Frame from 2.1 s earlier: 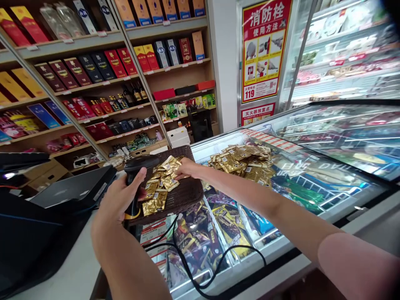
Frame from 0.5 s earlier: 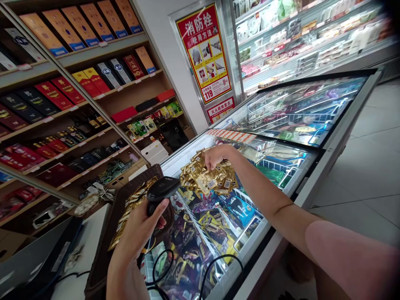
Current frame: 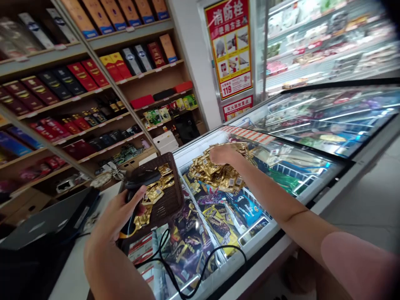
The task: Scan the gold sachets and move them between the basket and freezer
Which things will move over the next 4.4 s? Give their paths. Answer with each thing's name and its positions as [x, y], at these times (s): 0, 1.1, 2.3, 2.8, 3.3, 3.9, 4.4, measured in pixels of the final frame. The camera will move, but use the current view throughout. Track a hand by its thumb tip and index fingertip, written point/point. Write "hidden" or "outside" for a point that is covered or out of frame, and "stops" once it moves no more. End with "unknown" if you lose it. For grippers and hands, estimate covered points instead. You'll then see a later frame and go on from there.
black handheld barcode scanner: [140, 183] hidden [166, 175] [164, 176] [128, 189] [93, 214] [134, 179]
gold foil sachet: hidden [161, 185] [199, 155] [226, 171] hidden hidden hidden
gold foil sachet: hidden hidden hidden hidden hidden [137, 225] [179, 179]
right hand: [215, 162]/[214, 162] [165, 189]/[167, 185] [203, 159]/[205, 156] [229, 169]/[225, 164] [212, 164]/[210, 161] [141, 219]/[136, 229] [182, 174]/[182, 164]

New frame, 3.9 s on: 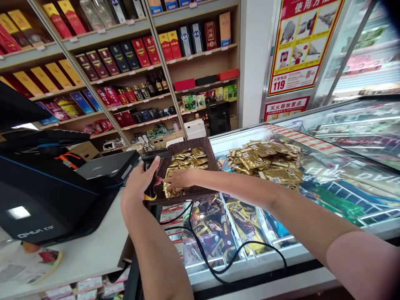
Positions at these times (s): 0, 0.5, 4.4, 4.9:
black handheld barcode scanner: [151, 163] [191, 143] [154, 199] [159, 197]
gold foil sachet: [172, 187] [219, 159] hidden hidden
left hand: [163, 157]/[159, 168] [201, 145]/[194, 154] [162, 203]/[164, 211] [167, 202]/[168, 214]
right hand: [176, 184]/[170, 191] [224, 154]/[226, 145] [191, 172]/[190, 170] [187, 168]/[184, 166]

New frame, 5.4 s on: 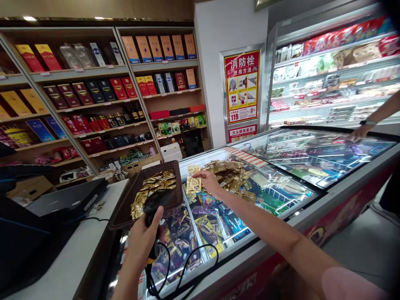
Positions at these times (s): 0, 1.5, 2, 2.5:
black handheld barcode scanner: [156, 203] [195, 193] [183, 191] [142, 212]
gold foil sachet: [194, 179] [229, 173] [236, 174] hidden
left hand: [166, 206]/[163, 220] [202, 198]/[196, 211] [189, 195]/[184, 208] [150, 210]/[148, 224]
right hand: [199, 180]/[191, 178] [229, 177]/[231, 169] [229, 178]/[232, 170] [210, 180]/[207, 175]

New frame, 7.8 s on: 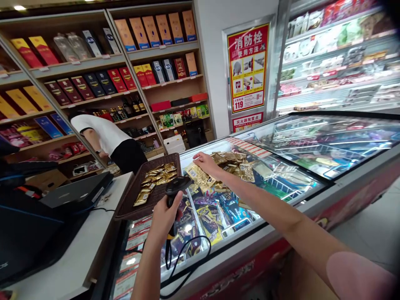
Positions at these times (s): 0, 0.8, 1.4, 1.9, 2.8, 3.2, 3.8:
black handheld barcode scanner: [176, 188] [195, 188] [199, 185] [174, 184] [107, 217] [125, 209] [185, 189]
gold foil sachet: [200, 177] [214, 178] [235, 173] [248, 190] hidden hidden hidden
gold foil sachet: hidden hidden hidden hidden [141, 202] [155, 192] [208, 173]
left hand: [183, 192]/[181, 203] [202, 192]/[197, 203] [206, 189]/[200, 199] [180, 186]/[178, 196] [113, 217]/[120, 226] [131, 211]/[135, 221] [191, 192]/[187, 203]
right hand: [194, 161]/[194, 160] [207, 164]/[207, 164] [233, 159]/[231, 159] [242, 163]/[240, 158] [142, 205]/[145, 198] [157, 188]/[158, 186] [198, 159]/[199, 160]

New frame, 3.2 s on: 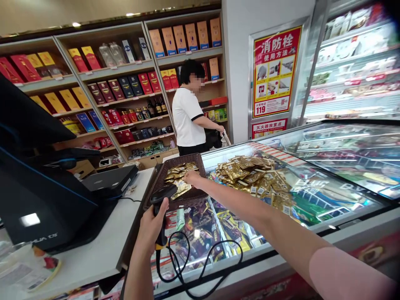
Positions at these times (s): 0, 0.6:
black handheld barcode scanner: [162, 197] [221, 185]
gold foil sachet: [181, 187] [238, 174]
left hand: [169, 200]/[169, 211] [228, 189]/[221, 200]
right hand: [182, 183]/[183, 182] [228, 158]/[228, 159]

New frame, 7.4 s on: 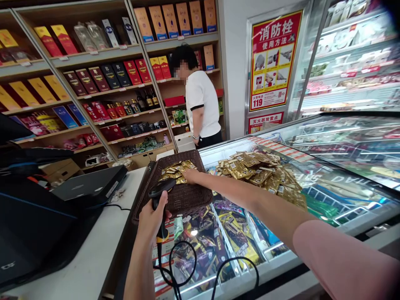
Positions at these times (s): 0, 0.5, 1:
gold foil sachet: [182, 178] [205, 182] [236, 176]
right hand: [183, 179]/[181, 177] [206, 171]/[201, 173] [239, 162]/[239, 157]

